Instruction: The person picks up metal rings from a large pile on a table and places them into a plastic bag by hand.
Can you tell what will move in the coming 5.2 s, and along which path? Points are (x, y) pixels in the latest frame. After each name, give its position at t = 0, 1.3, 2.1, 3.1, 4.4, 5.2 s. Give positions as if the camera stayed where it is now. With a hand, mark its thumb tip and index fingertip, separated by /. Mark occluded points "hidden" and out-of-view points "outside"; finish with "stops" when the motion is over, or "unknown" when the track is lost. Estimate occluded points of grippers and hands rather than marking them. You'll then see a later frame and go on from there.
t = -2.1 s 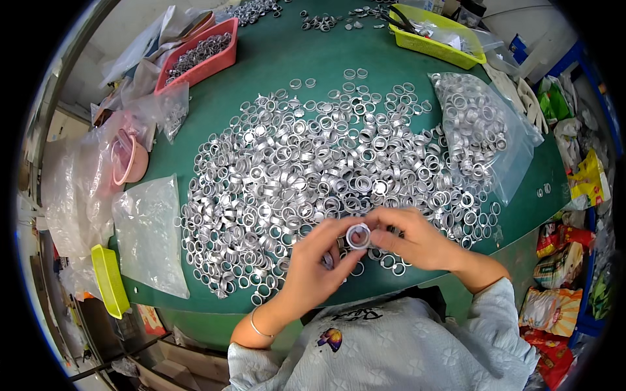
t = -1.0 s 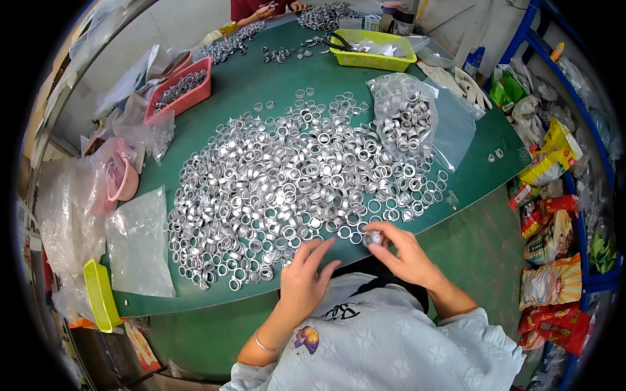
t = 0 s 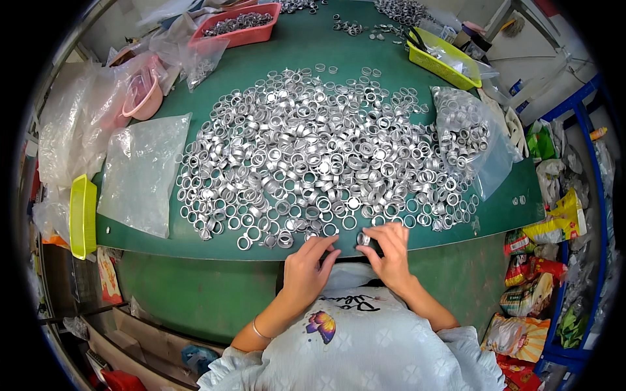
silver metal ring stack: (363, 239) (363, 276) (349, 253) (362, 260) (375, 205) (401, 186)
small bunch of silver rings: hidden hidden (320, 266) hidden (328, 225) (329, 206)
left hand: (334, 254)/(335, 238) (370, 287)/(366, 270) (355, 268)/(353, 239) (367, 269)/(372, 239) (326, 210)/(339, 199) (337, 213)/(332, 191)
right hand: (359, 248)/(366, 232) (366, 260)/(344, 281) (354, 235)/(337, 266) (358, 255)/(339, 256) (374, 221)/(377, 209) (396, 196)/(400, 186)

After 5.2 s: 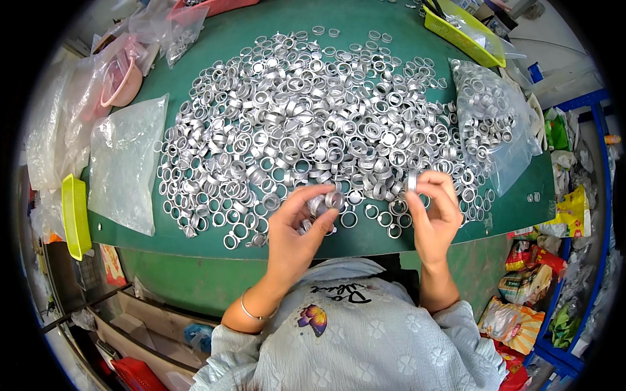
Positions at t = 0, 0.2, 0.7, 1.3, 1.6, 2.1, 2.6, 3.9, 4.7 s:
small bunch of silver rings: (324, 203) (317, 186) (364, 246) (365, 260) (356, 254) hidden hidden hidden hidden
left hand: (333, 212)/(327, 184) (326, 199)/(317, 161) (368, 266)/(369, 223) (363, 262)/(377, 240) (359, 255)/(363, 237) (301, 162)/(301, 144) (281, 149)/(286, 131) (382, 214)/(402, 203) (352, 224)/(376, 214)
right hand: (404, 192)/(410, 182) (391, 190)/(396, 168) (359, 255)/(351, 234) (358, 259)/(350, 263) (360, 243)/(330, 251) (447, 208)/(461, 197) (387, 208)/(409, 179) (423, 177)/(413, 177) (460, 114)/(462, 114)

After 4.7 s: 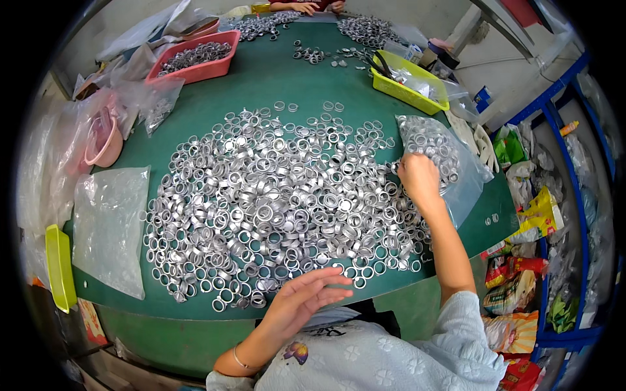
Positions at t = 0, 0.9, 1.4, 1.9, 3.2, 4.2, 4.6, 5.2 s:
nested silver metal rings: hidden hidden hidden (307, 226) (291, 265) (304, 285) (305, 281) (322, 312)
small bunch of silver rings: hidden hidden hidden hidden (273, 284) (276, 306) (282, 303) (292, 312)
left hand: (319, 281)/(339, 269) (327, 293)/(340, 275) (318, 303)/(333, 287) (292, 268)/(298, 248) (299, 276)/(286, 252) (310, 298)/(298, 271) (317, 299)/(299, 265) (327, 322)/(319, 293)
right hand: (405, 167)/(407, 166) (360, 202)/(362, 193) (289, 224)/(276, 209) (306, 237)/(291, 219) (304, 272)/(275, 253) (311, 296)/(310, 287) (313, 281)/(310, 285) (323, 306)/(313, 315)

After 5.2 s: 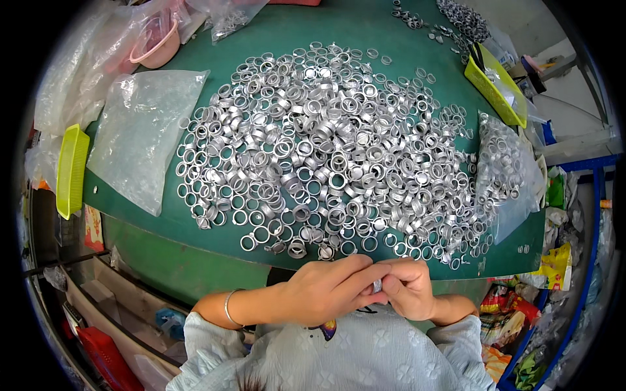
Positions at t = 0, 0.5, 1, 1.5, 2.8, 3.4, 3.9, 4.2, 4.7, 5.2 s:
nested silver metal rings: (377, 285) (380, 273) (379, 282) (374, 291) (385, 339) (381, 333) (373, 315) (380, 276) (372, 261) (360, 310)
small bunch of silver rings: (346, 276) (351, 287) (355, 290) (352, 295) (364, 339) (368, 335) (359, 315) (320, 292) (319, 293) (342, 312)
left hand: (375, 297)/(385, 264) (385, 290)/(390, 252) (377, 303)/(386, 266) (374, 311)/(382, 279) (386, 363)/(381, 343) (391, 356)/(380, 336) (383, 333)/(376, 318) (342, 291)/(351, 284) (339, 291)/(350, 287) (366, 328)/(368, 304)
right hand: (381, 278)/(363, 285) (382, 269)/(386, 270) (393, 277)/(385, 281) (384, 287)/(385, 298) (402, 340)/(410, 332) (398, 335)/(413, 331) (391, 318)/(397, 313) (383, 273)/(397, 276) (376, 264)/(384, 265) (371, 310)/(377, 306)

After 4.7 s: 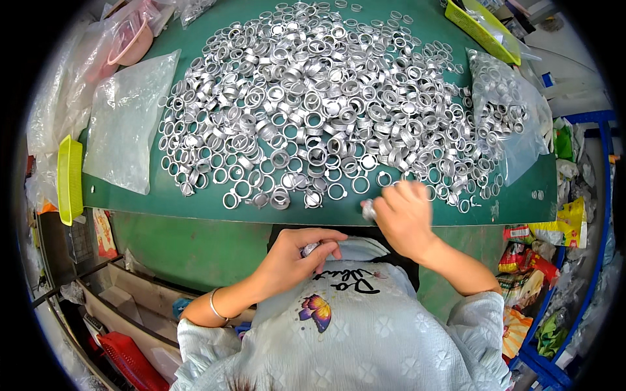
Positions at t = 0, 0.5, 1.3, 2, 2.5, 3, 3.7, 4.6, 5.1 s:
nested silver metal rings: (368, 209) (355, 263) (370, 310) (355, 254) hidden hidden hidden hidden hidden
small bunch of silver rings: (310, 249) (334, 266) (347, 306) (329, 253) (248, 139) (235, 215) (241, 214) hidden hidden
left hand: (332, 245)/(345, 240) (363, 283)/(364, 255) (378, 331)/(359, 314) (356, 277)/(359, 253) (267, 140)/(257, 113) (246, 197)/(239, 188) (249, 198)/(244, 186) (254, 199)/(247, 187) (248, 200)/(244, 188)
right hand: (373, 212)/(382, 211) (369, 262)/(375, 257) (385, 301)/(404, 298) (382, 253)/(383, 244) (284, 94)/(276, 58) (315, 91)/(316, 70) (358, 114)/(357, 104) (363, 101)/(356, 90) (320, 143)/(303, 120)

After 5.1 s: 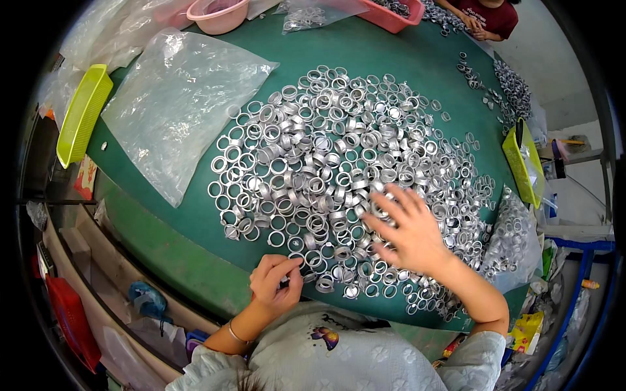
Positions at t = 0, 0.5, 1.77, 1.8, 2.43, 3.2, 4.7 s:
left hand: (293, 266)/(298, 260) (292, 266)/(297, 260) (296, 264)/(300, 259) (296, 264)/(300, 259) (297, 265)/(301, 259) (300, 266)/(304, 260) (297, 237)/(301, 229)
right hand: (375, 243)/(371, 218) (432, 209)/(436, 189) (373, 199)/(365, 186) (374, 199)/(365, 185) (325, 173)/(331, 150) (358, 176)/(356, 164) (400, 223)/(401, 202)

